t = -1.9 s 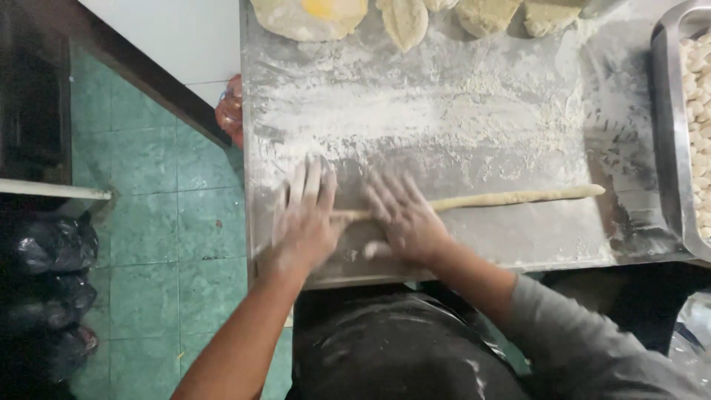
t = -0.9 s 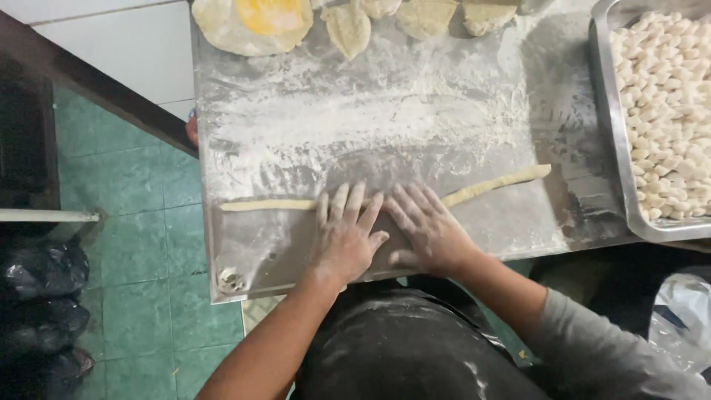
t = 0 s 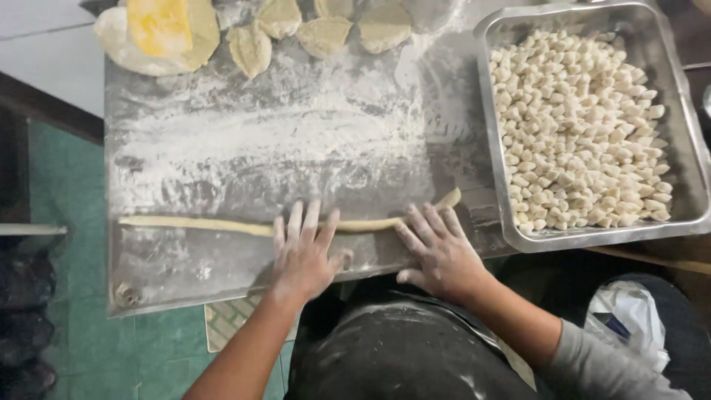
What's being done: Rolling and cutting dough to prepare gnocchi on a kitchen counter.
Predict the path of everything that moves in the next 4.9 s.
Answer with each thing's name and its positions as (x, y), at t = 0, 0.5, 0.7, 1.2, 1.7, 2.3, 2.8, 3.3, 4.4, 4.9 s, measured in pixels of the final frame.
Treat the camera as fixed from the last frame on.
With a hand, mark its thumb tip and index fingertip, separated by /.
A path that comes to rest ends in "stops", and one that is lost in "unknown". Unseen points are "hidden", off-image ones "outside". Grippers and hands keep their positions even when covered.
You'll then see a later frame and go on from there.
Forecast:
long dough rope: (291, 230) (323, 227) (326, 218) (330, 217) (328, 226) (331, 213) (323, 222) (324, 215) (345, 202) (424, 185)
left hand: (348, 241)/(331, 199) (414, 227)/(398, 180) (417, 248)/(407, 202) (440, 236)/(431, 188) (441, 233)/(432, 184) (398, 252)/(389, 206) (394, 252)/(382, 207) (397, 228)/(379, 185) (497, 199)/(497, 191) (478, 185)/(468, 149)
right hand: (398, 264)/(402, 209) (419, 259)/(431, 203) (426, 263)/(440, 207) (435, 272)/(454, 211) (442, 260)/(462, 211) (433, 254)/(457, 199) (443, 261)/(467, 206) (442, 231)/(472, 186) (505, 286)/(513, 260) (490, 171)/(471, 143)

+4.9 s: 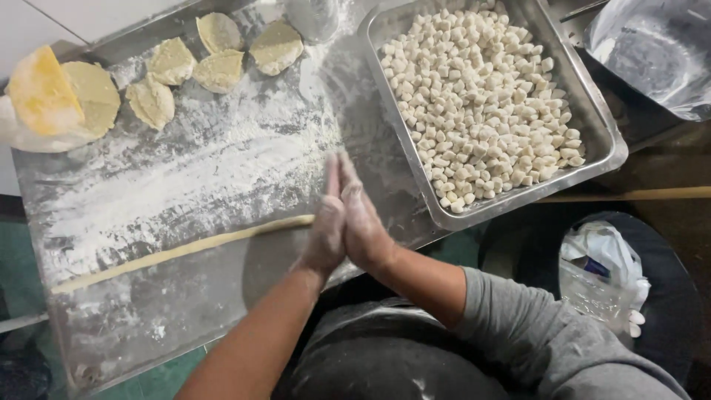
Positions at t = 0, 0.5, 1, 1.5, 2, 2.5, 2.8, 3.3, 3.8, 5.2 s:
long dough rope: (228, 237) (228, 237) (190, 239) (184, 225) (199, 229) (214, 214) (237, 206) (225, 207) (191, 197) (156, 176)
dough piece / dough rope: (151, 102) (151, 102) (151, 102) (151, 102) (151, 102) (151, 102) (151, 102) (151, 102) (151, 102) (98, 150)
steel tray of gnocchi: (489, 106) (489, 106) (489, 106) (489, 106) (489, 106) (489, 106) (494, 110) (489, 101) (268, 154) (268, 154)
left hand: (350, 189)/(343, 154) (327, 172)/(320, 121) (370, 211)/(354, 170) (191, 236)/(164, 204) (217, 264)/(196, 226) (219, 240)/(193, 198) (264, 259)/(253, 218) (260, 240)/(246, 200) (250, 219)/(229, 177) (100, 171)/(95, 149)
right hand: (359, 173)/(349, 146) (475, 128)/(429, 93) (361, 239)/(355, 194) (274, 263)/(264, 216) (193, 292)/(190, 228) (271, 228)/(280, 178) (406, 219)/(420, 192) (434, 210)/(441, 190) (307, 216)/(318, 164) (293, 189)/(296, 165)

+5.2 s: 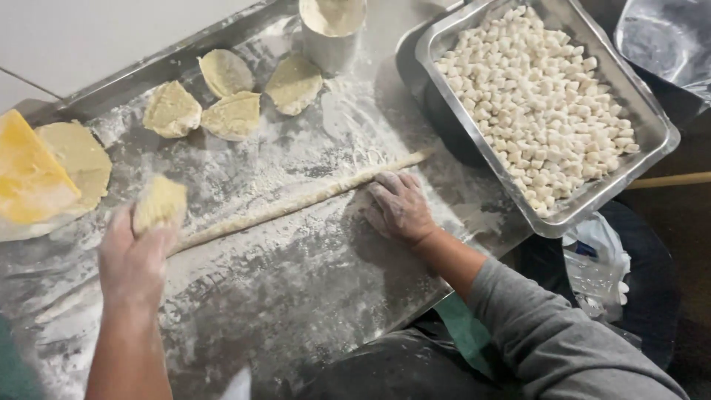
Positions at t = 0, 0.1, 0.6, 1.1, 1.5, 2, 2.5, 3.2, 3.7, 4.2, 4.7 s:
dough piece / dough rope: (160, 206) (203, 270) (236, 316) (228, 314) (233, 286) (269, 312) (289, 334) (284, 308) (278, 321) (283, 341) (284, 325)
left hand: (167, 230)/(150, 206) (196, 288)/(186, 260) (259, 321)/(218, 299) (256, 312)/(212, 295) (261, 288)/(230, 280) (301, 288)/(290, 254) (309, 341)/(295, 291) (296, 318)/(264, 278) (266, 329)/(235, 292) (250, 356)/(224, 320) (254, 370)/(222, 332)
right hand: (367, 212)/(369, 186) (364, 210)/(368, 185) (376, 171)/(385, 128) (374, 165)/(380, 119) (330, 273)/(324, 230) (256, 368)/(248, 289) (290, 387)/(268, 306) (300, 333)/(282, 277) (309, 345)/(287, 295) (318, 352)/(298, 297) (360, 286)/(350, 258)

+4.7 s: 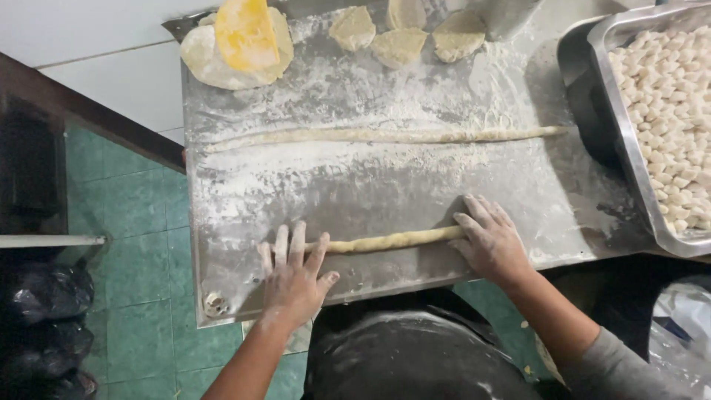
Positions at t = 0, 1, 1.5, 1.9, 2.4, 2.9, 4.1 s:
dough piece / dough rope: (380, 242) (384, 223) (407, 224) (404, 227) (396, 226) (395, 215) (381, 217)
left hand: (339, 270)/(328, 226) (313, 211)/(297, 197) (388, 232)/(367, 188) (361, 232)/(346, 192) (330, 208)/(306, 168) (321, 213)/(296, 175) (424, 252)/(409, 201)
right hand: (451, 242)/(453, 213) (455, 228)/(455, 201) (370, 249)/(378, 193) (362, 263)/(365, 213) (339, 254)/(349, 197) (354, 258)/(362, 201) (414, 269)/(420, 209)

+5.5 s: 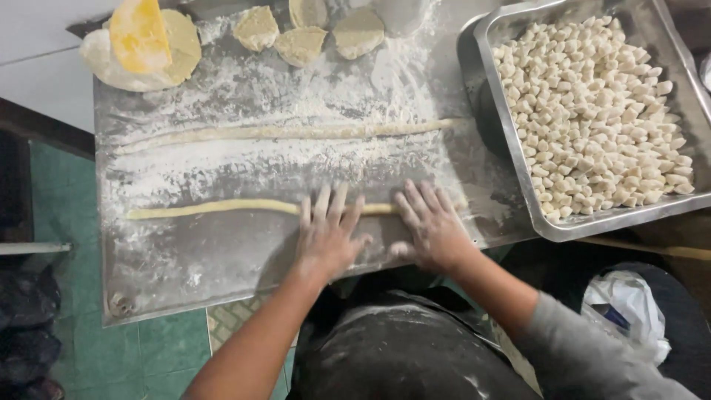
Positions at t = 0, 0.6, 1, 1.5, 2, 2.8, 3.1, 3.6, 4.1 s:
dough piece / dough rope: (298, 209) (307, 217) (308, 221) (304, 209) (293, 207) (303, 225) (289, 239) (278, 231) (276, 212)
left hand: (373, 238)/(362, 194) (399, 242)/(388, 197) (432, 238)/(418, 188) (430, 216)/(420, 170) (396, 187)/(385, 153) (294, 222)/(274, 183) (281, 244)/(263, 196) (250, 242)/(235, 196) (228, 203)/(204, 164)
right hand: (389, 253)/(401, 195) (409, 260)/(418, 206) (417, 257)/(427, 204) (422, 228)/(440, 178) (410, 228)/(423, 176) (323, 268)/(322, 210) (284, 287)/(278, 227) (259, 292)/(267, 230) (253, 245)/(268, 188)

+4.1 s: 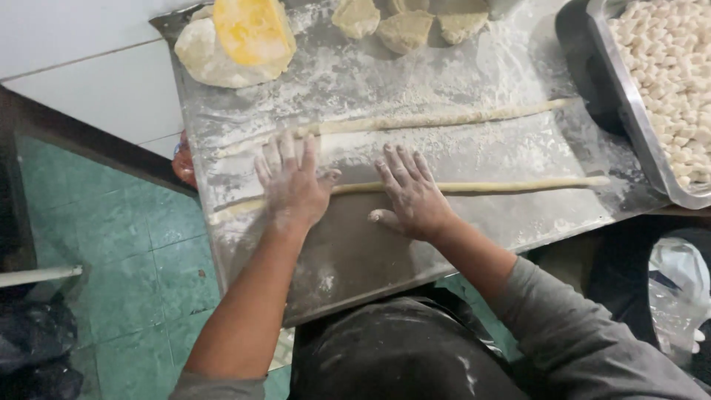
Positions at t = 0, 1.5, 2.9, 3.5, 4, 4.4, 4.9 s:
dough piece / dough rope: (409, 187) (424, 141) (427, 147) (411, 144) (410, 136) (393, 144) (409, 132)
left hand: (340, 181)/(315, 141) outside (575, 115)/(573, 104) (400, 172)/(373, 128) (365, 160)/(351, 123) (263, 177)/(249, 155) (460, 154)/(458, 145)
right hand: (372, 223)/(382, 164) (513, 195)/(539, 154) (533, 182)/(573, 141) (478, 169)/(491, 120) (502, 146)/(501, 127) (500, 140)/(501, 121) (521, 127)/(525, 112)

